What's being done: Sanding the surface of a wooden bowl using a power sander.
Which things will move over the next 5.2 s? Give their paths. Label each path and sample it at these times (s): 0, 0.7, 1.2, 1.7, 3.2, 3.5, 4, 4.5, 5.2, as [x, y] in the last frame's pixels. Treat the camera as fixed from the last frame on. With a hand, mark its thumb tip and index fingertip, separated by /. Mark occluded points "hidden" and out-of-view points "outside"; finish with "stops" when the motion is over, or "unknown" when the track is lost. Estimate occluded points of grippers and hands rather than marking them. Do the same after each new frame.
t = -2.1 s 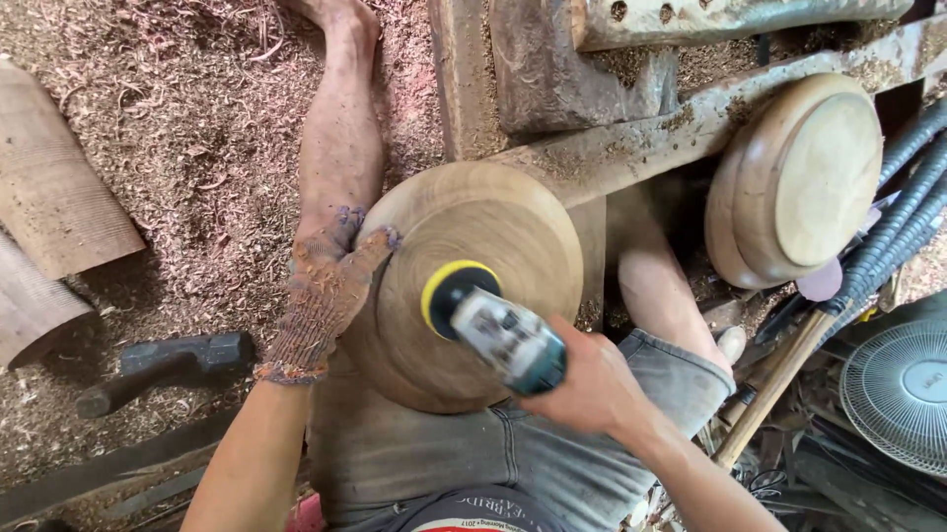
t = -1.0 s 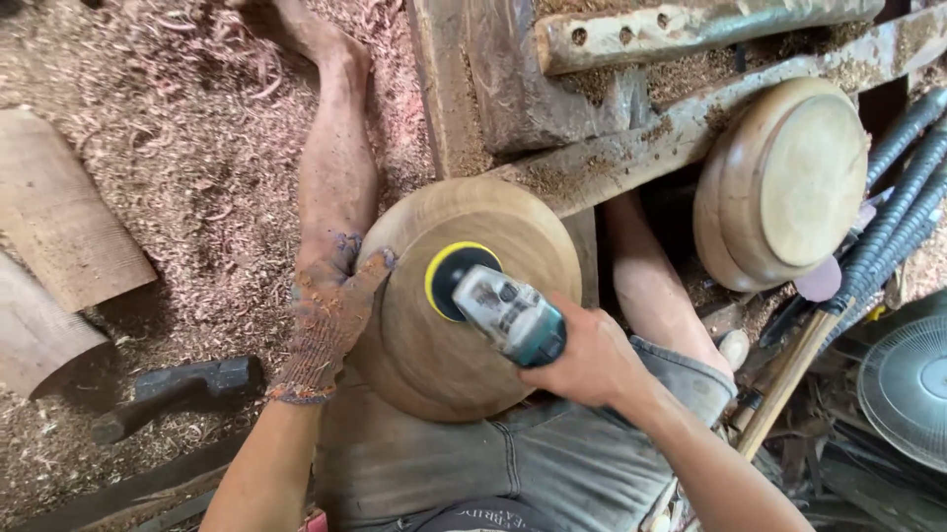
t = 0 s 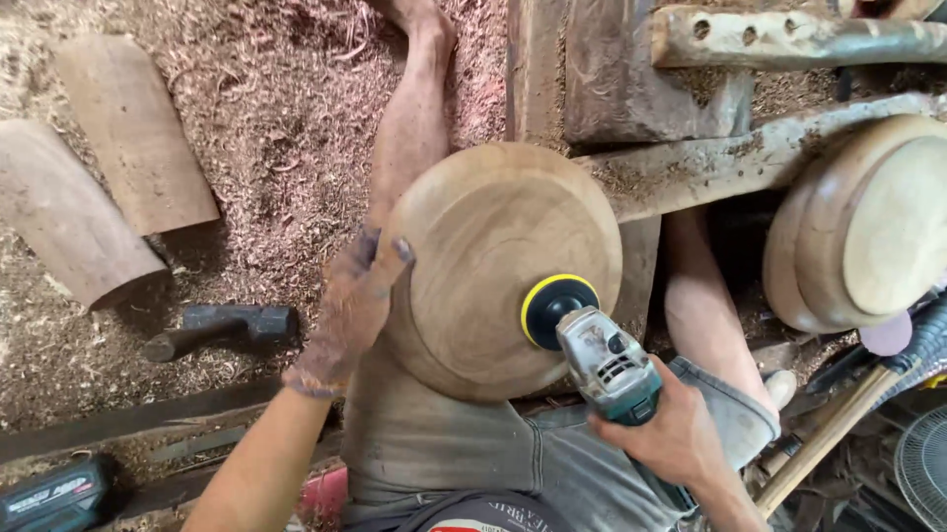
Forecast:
shallow round wooden bowl: [500, 270] [498, 268] [505, 270] [502, 271] [517, 274] [520, 266] [514, 273] [509, 274] [503, 271]
teal power sander with yellow pad: [620, 383] [596, 396] [603, 372] [587, 358] [655, 430] [662, 450] [598, 393] [601, 401] [594, 338]
left hand: [405, 249]/[412, 239] [404, 256]/[400, 269] [410, 257]/[407, 262] [408, 256]/[406, 244] [474, 198]/[455, 186] [449, 220]/[441, 199] [434, 229]/[425, 218] [433, 233]/[431, 234] [421, 230]/[405, 217]
right hand: [598, 424]/[622, 371] [590, 438]/[598, 384] [593, 418]/[602, 363] [561, 407]/[588, 351] [633, 477]/[652, 423] [629, 487]/[661, 440] [585, 438]/[600, 385] [592, 440]/[601, 387] [573, 385]/[604, 336]

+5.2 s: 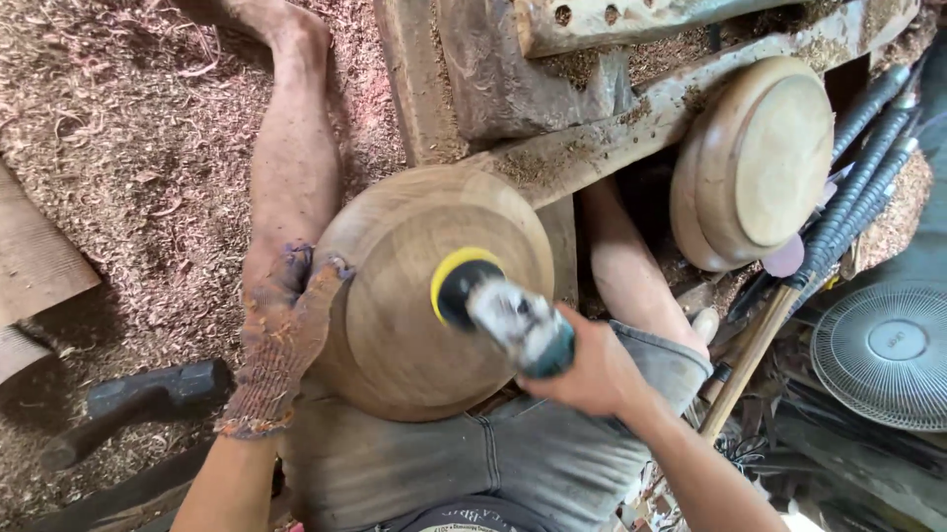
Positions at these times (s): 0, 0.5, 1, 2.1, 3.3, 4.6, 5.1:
teal power sander with yellow pad: [534, 338] [547, 342] [691, 461] [580, 374] [591, 352] [489, 331] [527, 343]
left hand: [335, 273]/[317, 259] [274, 221]/[267, 198] [484, 322]/[498, 251] [348, 269]/[327, 247] [343, 269]/[328, 238] stops
right hand: [523, 390]/[543, 333] [542, 390]/[552, 329] [655, 492]/[671, 428] [559, 420]/[581, 372] [565, 405]/[586, 355] [479, 382]/[506, 325] [516, 392]/[539, 341]

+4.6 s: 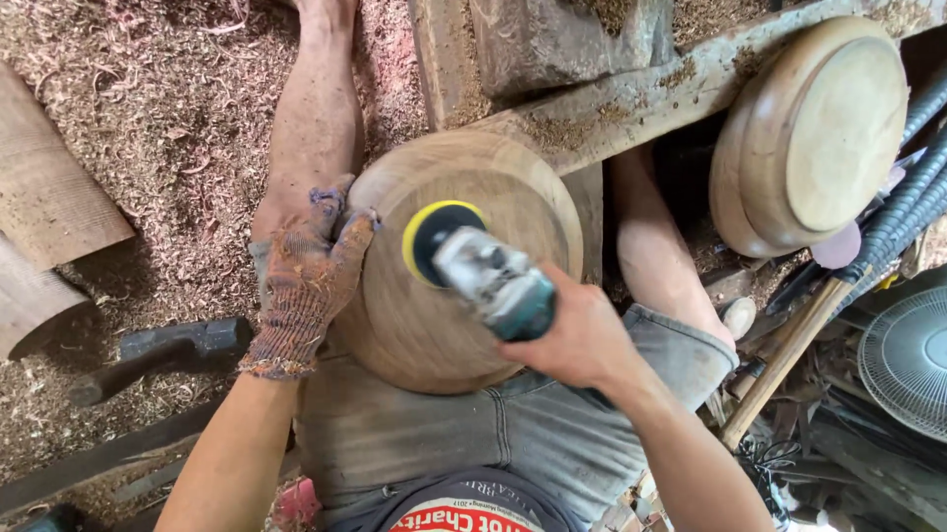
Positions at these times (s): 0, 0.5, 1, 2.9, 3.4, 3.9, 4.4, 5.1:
shallow round wooden bowl: [459, 262] [454, 257] [455, 256] [496, 283] [480, 276] [510, 263] [427, 254] [426, 248]
teal power sander with yellow pad: [511, 296] [551, 311] [539, 365] [627, 405] [681, 430] [668, 419] [561, 388] [506, 321]
left hand: [364, 219]/[350, 182] [361, 218]/[349, 182] [362, 218]/[347, 187] [343, 216]/[373, 227] [471, 424]/[501, 361] [459, 206]/[419, 161] [303, 244]/[305, 253] [307, 280]/[308, 276]
right hand: [498, 346]/[529, 291] [536, 360]/[563, 310] [530, 413]/[550, 349] [656, 457]/[623, 399] [721, 469]/[640, 412] [695, 454]/[629, 406] [546, 441]/[563, 382] [487, 371]/[519, 316]

